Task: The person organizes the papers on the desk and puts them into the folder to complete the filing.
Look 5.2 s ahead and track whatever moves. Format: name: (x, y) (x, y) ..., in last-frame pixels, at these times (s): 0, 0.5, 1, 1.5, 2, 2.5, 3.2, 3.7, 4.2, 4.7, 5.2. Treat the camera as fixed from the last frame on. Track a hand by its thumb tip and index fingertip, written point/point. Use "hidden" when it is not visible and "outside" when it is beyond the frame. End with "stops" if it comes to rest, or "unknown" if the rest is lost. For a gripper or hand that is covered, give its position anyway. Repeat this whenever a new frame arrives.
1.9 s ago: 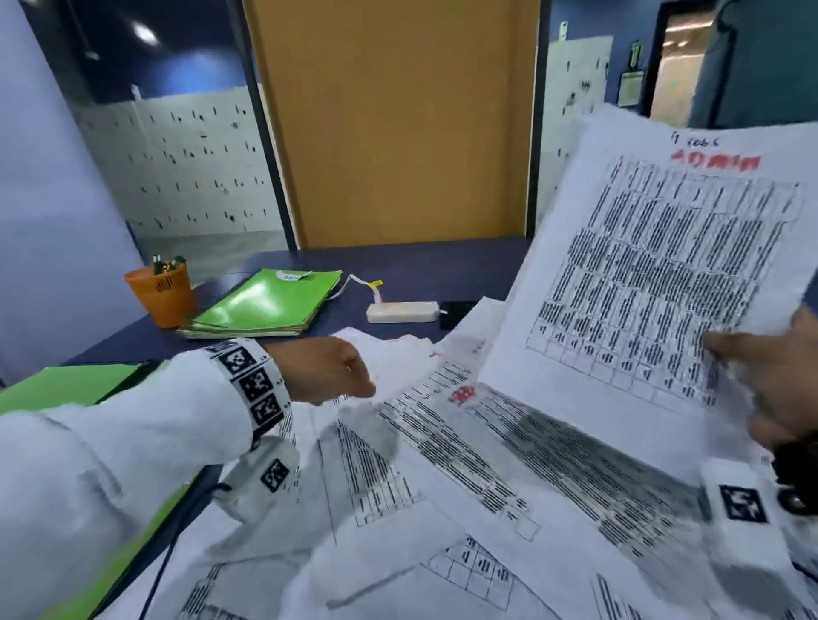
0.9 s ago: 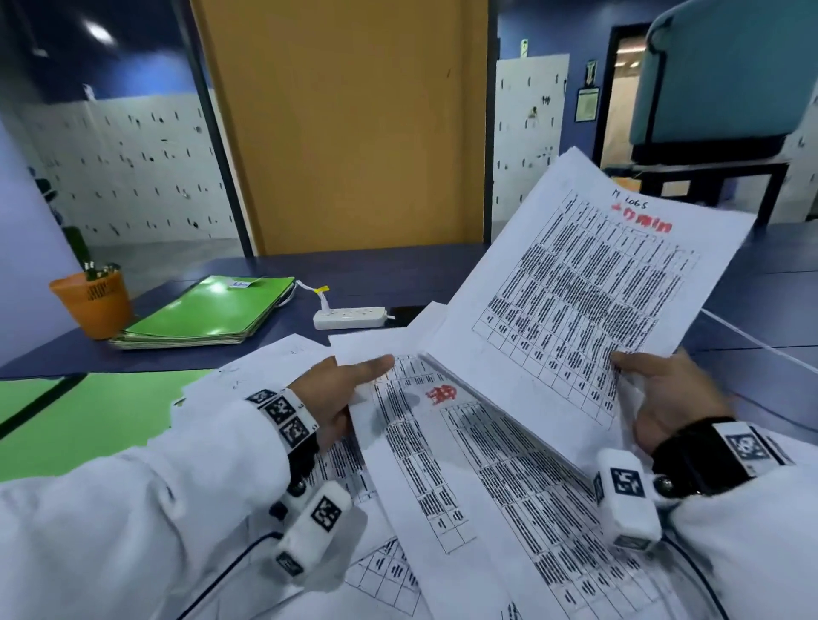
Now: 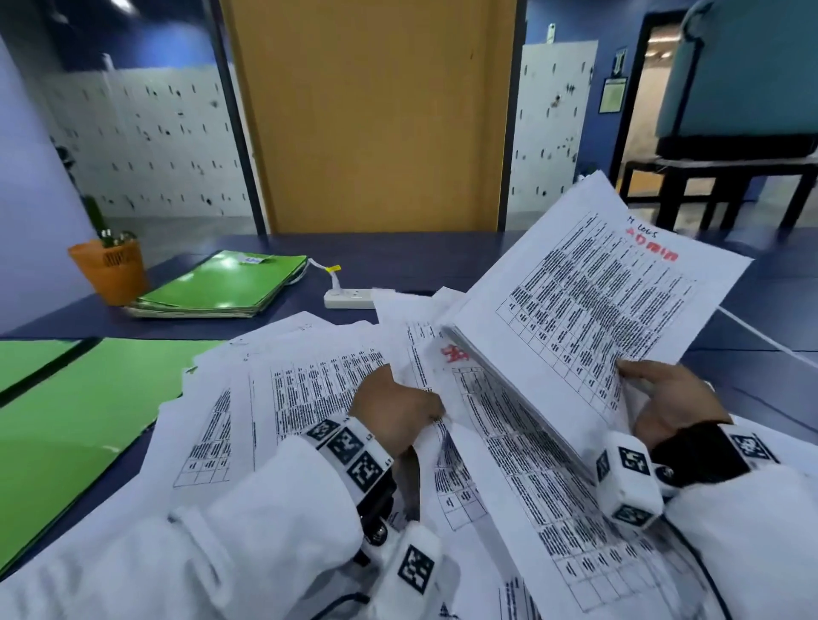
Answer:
paper stack headed "IT Logs Admin": (594, 313) (596, 279) (500, 315) (466, 283) (443, 219) (397, 300) (406, 297) (406, 359) (384, 304) (393, 308) (396, 291)
sheets with red scribble and "Admin": (505, 454) (448, 391) (347, 326) hidden hidden hidden hidden hidden hidden hidden hidden
left hand: (453, 414)/(433, 398) (397, 360)/(397, 362) (348, 254)/(386, 265) (377, 278)/(373, 230) (338, 242)/(311, 186) (310, 282)/(284, 236) (309, 277)/(301, 215) (327, 341)/(328, 297) (298, 317)/(290, 293) (296, 352)/(284, 316) (315, 342)/(306, 309)
right hand: (610, 360)/(612, 357) (614, 342)/(609, 326) (556, 354)/(552, 304) (544, 305)/(537, 286) (521, 278)/(537, 248) (480, 294)/(496, 244) (489, 199)/(521, 136) (484, 303)/(497, 255) (468, 307)/(485, 276) (493, 385)/(479, 349) (470, 352)/(468, 334)

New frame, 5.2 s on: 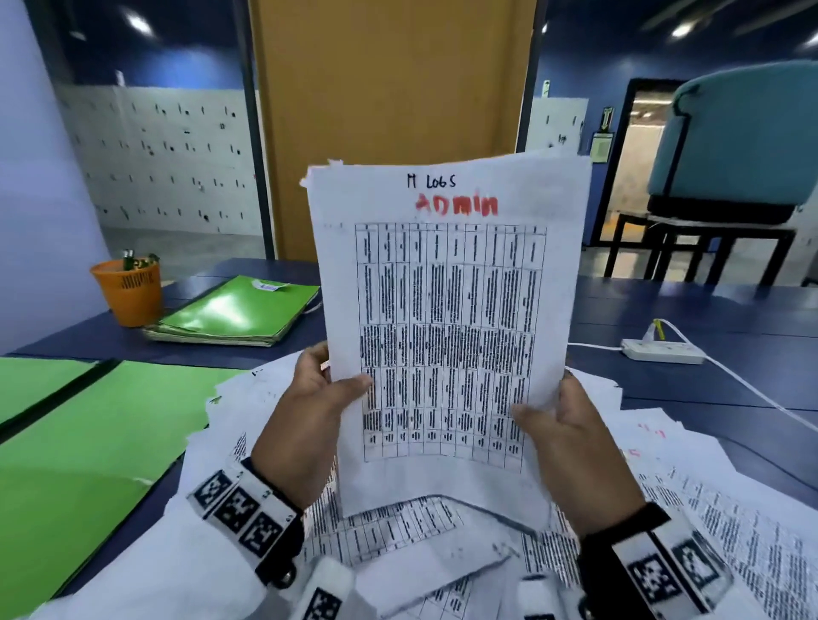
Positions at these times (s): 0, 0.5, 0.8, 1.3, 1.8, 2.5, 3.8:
paper stack headed "IT Logs Admin": (445, 343) (418, 354) (452, 296) (579, 323) (557, 333) (566, 329) (487, 368)
bundle of printed table sheets: hidden hidden hidden (355, 494) (345, 494) (321, 410) hidden
left hand: (363, 386)/(352, 352) (354, 402)/(357, 371) (364, 368)/(379, 322) (312, 401)/(260, 417) (291, 494)/(240, 493) (294, 382)/(285, 380) (403, 369)/(419, 337)
right hand: (515, 405)/(513, 388) (527, 459)/(495, 428) (550, 371)/(552, 344) (606, 379)/(633, 357) (601, 397)/(604, 360) (606, 394)/(608, 356) (536, 408)/(555, 362)

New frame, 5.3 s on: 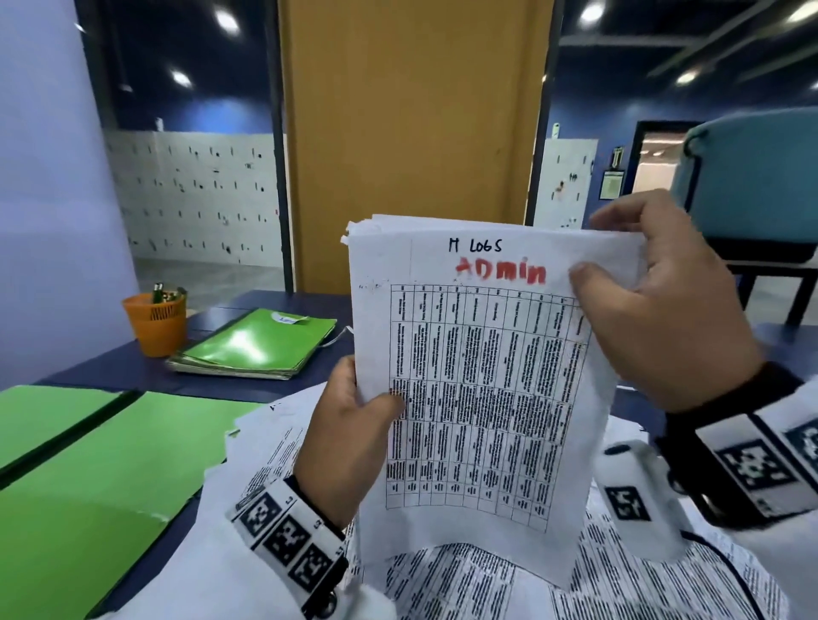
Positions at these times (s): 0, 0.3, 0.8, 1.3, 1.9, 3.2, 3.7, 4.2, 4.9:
paper stack headed "IT Logs Admin": (476, 399) (476, 403) (482, 423) (488, 439) (499, 403) (613, 376) (649, 364) (659, 365) (624, 372)
printed table sheet: hidden hidden hidden hidden hidden (273, 488) (326, 381) (447, 560) (413, 470)
printed table sheet with blank cells: (465, 582) (465, 582) (465, 582) (465, 582) (465, 582) (465, 582) (465, 582) (465, 582) outside
right hand: (583, 260)/(588, 221) (589, 284)/(615, 207) unknown

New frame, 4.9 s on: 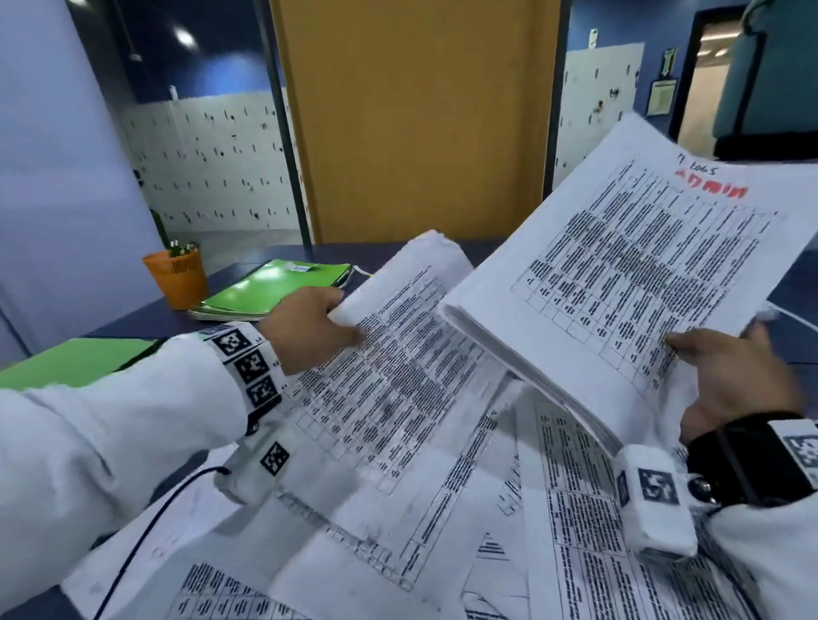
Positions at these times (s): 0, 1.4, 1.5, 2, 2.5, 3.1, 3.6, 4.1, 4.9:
paper stack headed "IT Logs Admin": (633, 275) (499, 295) (491, 282) (449, 313) (448, 312) (462, 322) (460, 321) (457, 312) (463, 289)
left hand: (365, 335)/(357, 329) (418, 297)/(423, 264) (426, 280)/(426, 257) (358, 312)/(355, 296) (373, 371)/(385, 347) (371, 340)/(383, 349) (365, 339)/(382, 332) (360, 339)/(368, 305) (379, 361)/(386, 326)
right hand: (659, 330)/(676, 313) (551, 330)/(565, 313) (562, 307)/(570, 282) (545, 360)/(539, 315) (540, 377)/(528, 342) (554, 360)/(544, 337) (547, 350)/(530, 336) (537, 366)/(531, 337) (539, 363)/(545, 325)

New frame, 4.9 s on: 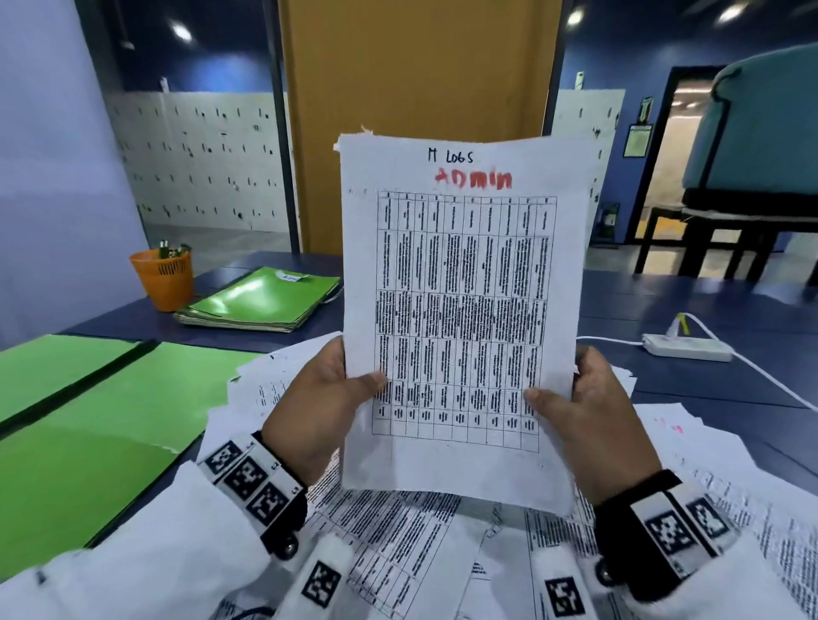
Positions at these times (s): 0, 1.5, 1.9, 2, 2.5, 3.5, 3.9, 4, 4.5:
paper stack headed "IT Logs Admin": (460, 320) (273, 298) (280, 309) (281, 311) (287, 321) (299, 323) (322, 334) (320, 331) (353, 347)
printed sheet marked red "15": hidden (630, 560) (597, 439) (572, 417) (518, 428) (527, 391) (518, 351) (510, 315) (462, 241)
loose white printed pages: hidden (431, 334) (431, 334) (431, 334) (431, 334) (445, 321) (440, 278) (423, 251) (355, 199)
left hand: (376, 381)/(384, 349) (258, 364)/(257, 341) unknown
right hand: (525, 393)/(533, 360) (654, 510)/(695, 479) (655, 347)/(653, 355) (611, 338)/(621, 346) (540, 373)/(539, 375) (536, 364)/(540, 350) (538, 297)/(546, 287) (532, 262)/(542, 260) (515, 221)/(533, 235)

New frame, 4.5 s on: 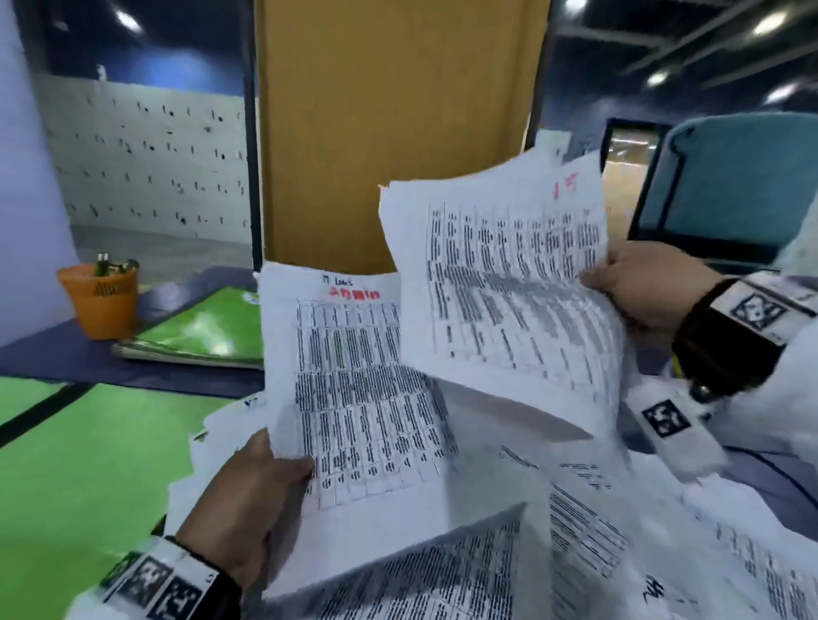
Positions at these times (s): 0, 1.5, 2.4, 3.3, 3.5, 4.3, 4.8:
paper stack headed "IT Logs Admin": (364, 403) (432, 403) (429, 389) (408, 361) (371, 334) (244, 322) (251, 323)
printed sheet marked red "15": (511, 288) (451, 384) (429, 389) (411, 362) (371, 334) (244, 322) (251, 323)
sheet with dense printed table: (441, 569) (441, 569) (441, 569) (441, 569) (441, 569) (418, 613) outside
left hand: (319, 457)/(314, 446) (335, 432)/(348, 412) (329, 466)/(337, 422) (325, 459)/(341, 441) (298, 426)/(309, 412) (229, 404)/(220, 382) (234, 403)/(225, 381)
right hand: (563, 267)/(572, 280) (489, 388)/(505, 359) (514, 463)/(517, 421) (493, 519)/(486, 456) (480, 477)/(485, 441) (503, 574)/(532, 512) (483, 539)/(498, 533)

